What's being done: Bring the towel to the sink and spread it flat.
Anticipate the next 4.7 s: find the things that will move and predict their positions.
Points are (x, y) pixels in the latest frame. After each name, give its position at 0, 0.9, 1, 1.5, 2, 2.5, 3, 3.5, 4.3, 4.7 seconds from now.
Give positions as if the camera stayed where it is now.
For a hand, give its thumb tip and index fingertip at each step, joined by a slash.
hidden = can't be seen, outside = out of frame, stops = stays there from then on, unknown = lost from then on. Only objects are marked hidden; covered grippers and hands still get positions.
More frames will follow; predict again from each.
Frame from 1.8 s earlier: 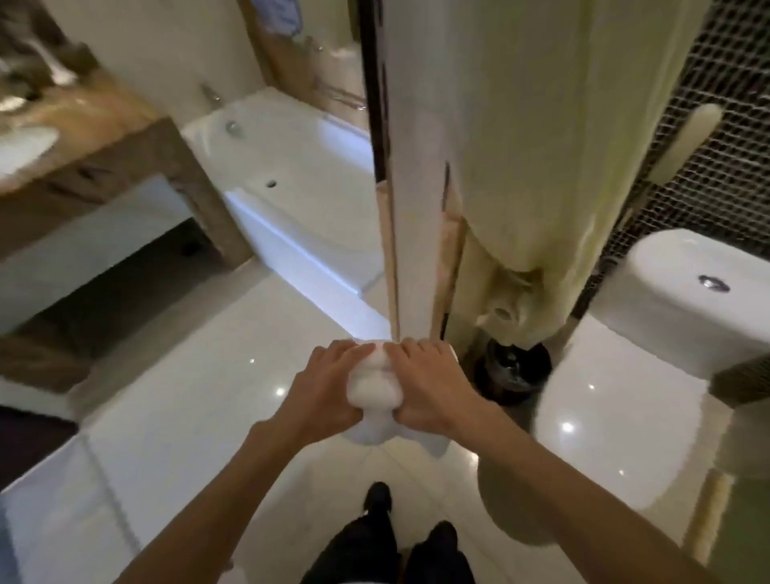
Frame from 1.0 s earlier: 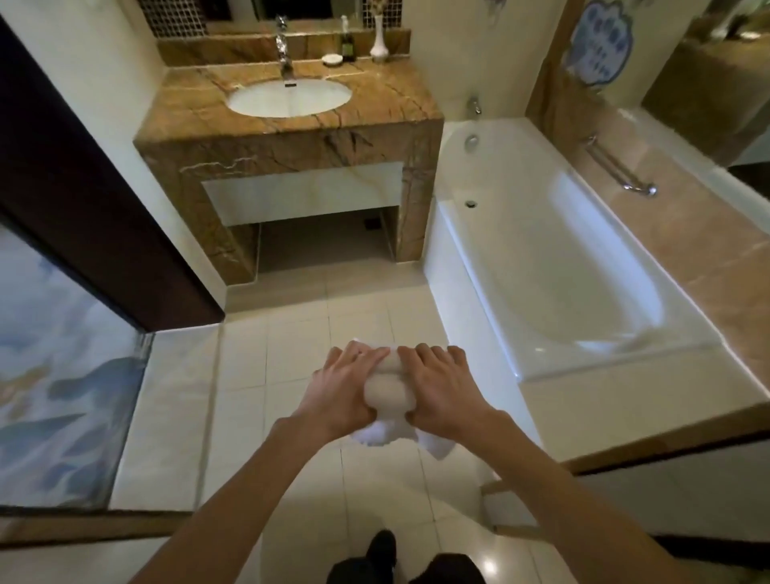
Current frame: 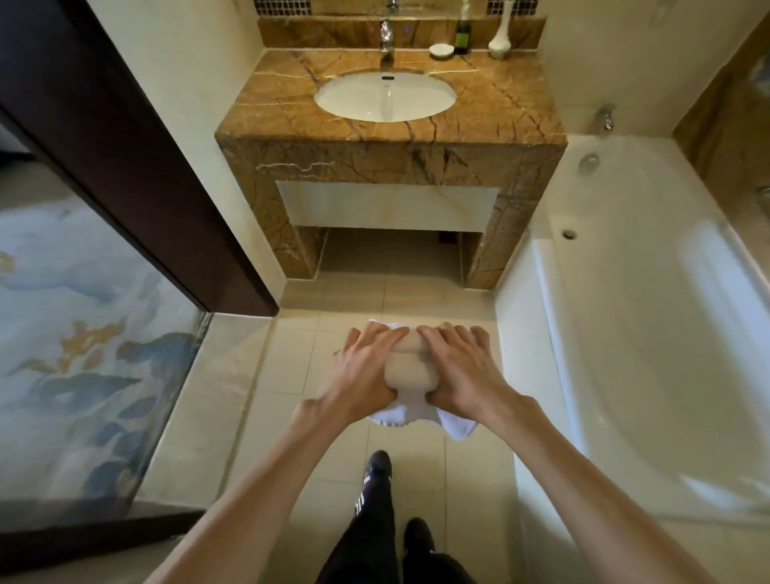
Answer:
white hand towel: (410, 373) (411, 232) (419, 216) (449, 151) (452, 111) (463, 77) (498, 58) (509, 19) (502, 58) (505, 42)
folded white towel: (411, 409) (410, 262) (418, 246) (447, 178) (450, 136) (460, 104) (496, 81) (508, 41) (492, 93) (496, 93)
left hand: (391, 380)/(406, 327) (404, 238)/(411, 200) (413, 223)/(420, 186) (445, 154)/(449, 122) (444, 114)/(451, 87) (452, 83)/(464, 55) (489, 62)/(500, 37) (497, 29)/outside (489, 88)/(491, 69) (493, 51)/(490, 49)
right hand: (425, 394)/(418, 338) (418, 245)/(420, 206) (424, 228)/(428, 193) (458, 157)/(459, 133) (458, 117)/(460, 92) (471, 85)/(471, 62) (505, 65)/(504, 42) (516, 26)/(515, 2) (506, 92)/(502, 74) (505, 55)/(510, 51)

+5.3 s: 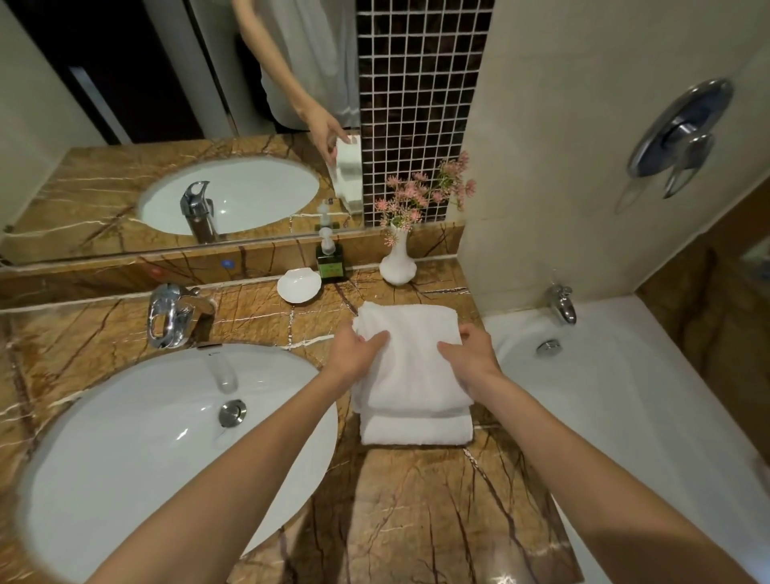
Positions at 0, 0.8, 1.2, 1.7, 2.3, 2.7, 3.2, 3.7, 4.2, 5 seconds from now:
white hand towel: (411, 359) (452, 377) (488, 379) (484, 333) (311, 354) (170, 391) (60, 493) (39, 491) (55, 488) (52, 514)
left hand: (387, 331)/(366, 324) (457, 368)/(452, 367) (461, 361)/(456, 355) (502, 296)/(492, 287) (331, 268)/(320, 290) (88, 313)/(81, 342) outside outside outside outside
right hand: (439, 344)/(444, 338) (474, 348)/(458, 345) (539, 357)/(525, 347) (521, 268)/(499, 282) (338, 258)/(313, 271) (230, 316)/(216, 315) (123, 422)/(159, 414) (145, 459)/(157, 432) (244, 428)/(214, 434) (252, 494)/(241, 492)

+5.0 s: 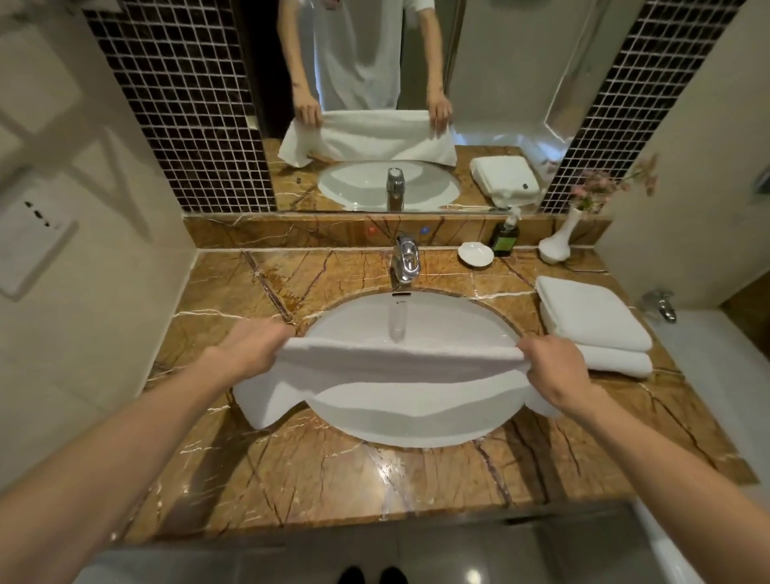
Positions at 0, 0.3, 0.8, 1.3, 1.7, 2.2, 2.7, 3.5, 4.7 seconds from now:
white hand towel: (397, 364) (394, 352) (390, 439) (392, 437) (387, 440) (387, 440) (391, 438) (403, 441) (332, 437)
left hand: (274, 340)/(287, 342) (265, 357)/(277, 341) (284, 458)/(303, 404) (291, 460)/(299, 412) (294, 443)/(293, 417) (272, 385)/(265, 374) (254, 379)/(238, 374) (230, 365)/(216, 369) (273, 399)/(244, 378)
right hand: (541, 364)/(531, 363) (547, 371)/(530, 365) (533, 449)/(515, 429) (530, 474)/(509, 427) (507, 469)/(508, 441) (504, 441)/(498, 415) (482, 424)/(495, 433) (283, 405)/(301, 387) (389, 399)/(388, 388)

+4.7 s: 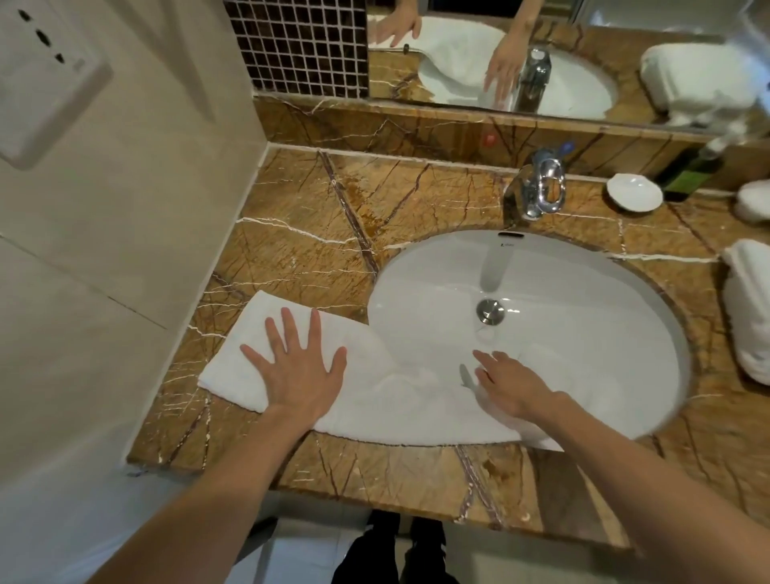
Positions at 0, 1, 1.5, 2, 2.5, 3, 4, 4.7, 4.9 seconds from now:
white hand towel: (403, 400) (426, 399) (438, 403) (460, 436) (485, 502) (494, 515) (451, 494) (487, 517) (481, 499)
left hand: (339, 344)/(308, 310) (337, 346)/(307, 311) (338, 348)/(308, 313) (345, 352)/(314, 315) (343, 352)/(314, 316) (366, 369)/(339, 328) (500, 473)/(513, 422) (513, 454)/(515, 397) (503, 449)/(502, 393)
right hand: (478, 368)/(475, 351) (577, 392)/(578, 372) (630, 382)/(621, 370) (695, 437)/(689, 412) (741, 500)/(739, 465) (653, 460)/(653, 432) (577, 493)/(591, 432) (606, 444)/(624, 407) (595, 450)/(617, 413)

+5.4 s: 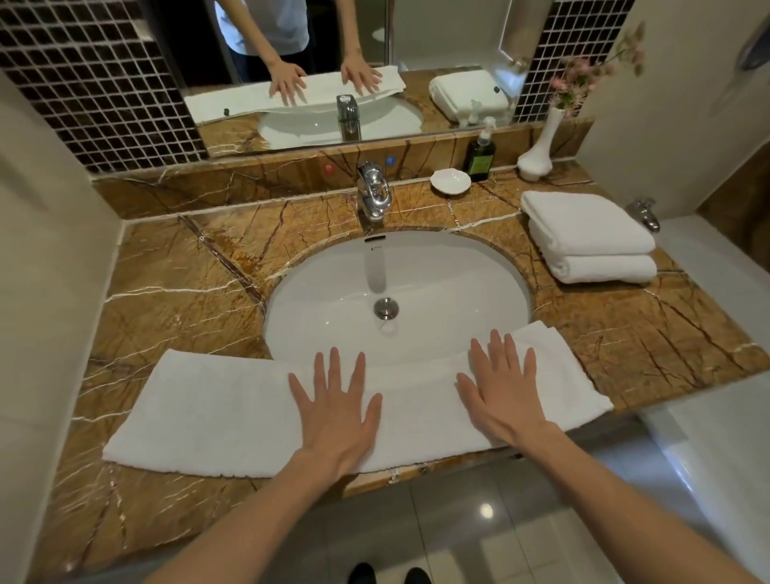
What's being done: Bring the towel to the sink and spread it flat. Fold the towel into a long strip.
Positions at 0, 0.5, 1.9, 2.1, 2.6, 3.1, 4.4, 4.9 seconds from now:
white hand towel: (361, 415) (369, 413) (378, 424) stops
white hand towel: (587, 225) (587, 225) (587, 225) (586, 224) (587, 223) (588, 172) (410, 232) (402, 270)
left hand: (375, 391)/(358, 350) (303, 391)/(271, 358) (590, 254)/(568, 228) (579, 235)/(557, 216) (593, 212)/(581, 220) (639, 117)/(640, 134) (316, 182)/(306, 187) (288, 283)/(275, 257)
right hand: (463, 373)/(476, 337) (446, 380)/(460, 349) (643, 265)/(648, 237) (633, 254)/(640, 229) (637, 222)/(641, 224) (615, 154)/(635, 121) (551, 141)/(564, 166) (545, 194)/(560, 204)

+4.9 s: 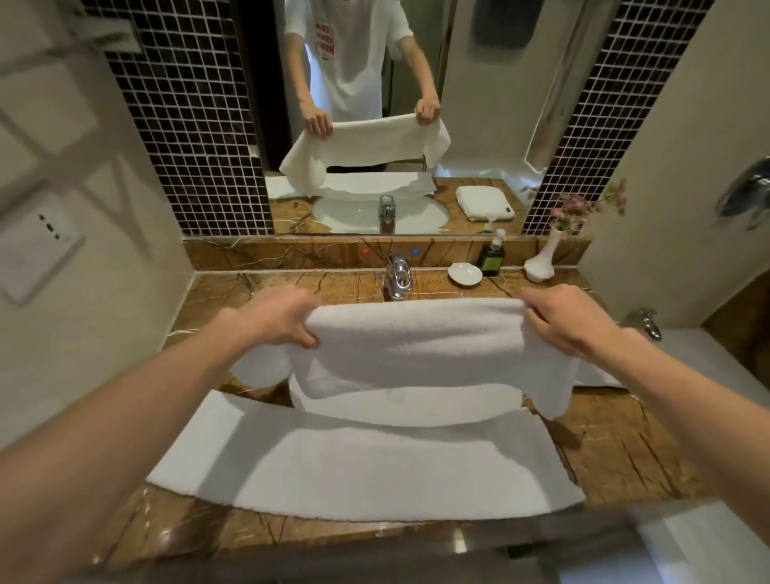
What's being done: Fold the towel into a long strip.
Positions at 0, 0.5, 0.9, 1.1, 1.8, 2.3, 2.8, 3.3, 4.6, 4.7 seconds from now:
white hand towel: (411, 347) (406, 372) (401, 393) (395, 400) (362, 385) (356, 451) stops
left hand: (323, 344)/(317, 324) (292, 365)/(291, 356) (257, 389)/(269, 382) (243, 399)/(262, 385) (209, 358)/(223, 335) (206, 458)/(210, 425) (270, 425)/(259, 395) (288, 429)/(268, 402) (304, 432)/(283, 399) (303, 432)/(283, 399)
right hand: (525, 306)/(536, 315) (497, 354)/(513, 339) (499, 392)/(510, 369) (497, 401)/(509, 380) (501, 389)/(500, 383) (502, 490)/(485, 472) (493, 499)/(485, 483) (501, 494)/(488, 478) (557, 503)/(530, 482) (546, 502)/(531, 483)

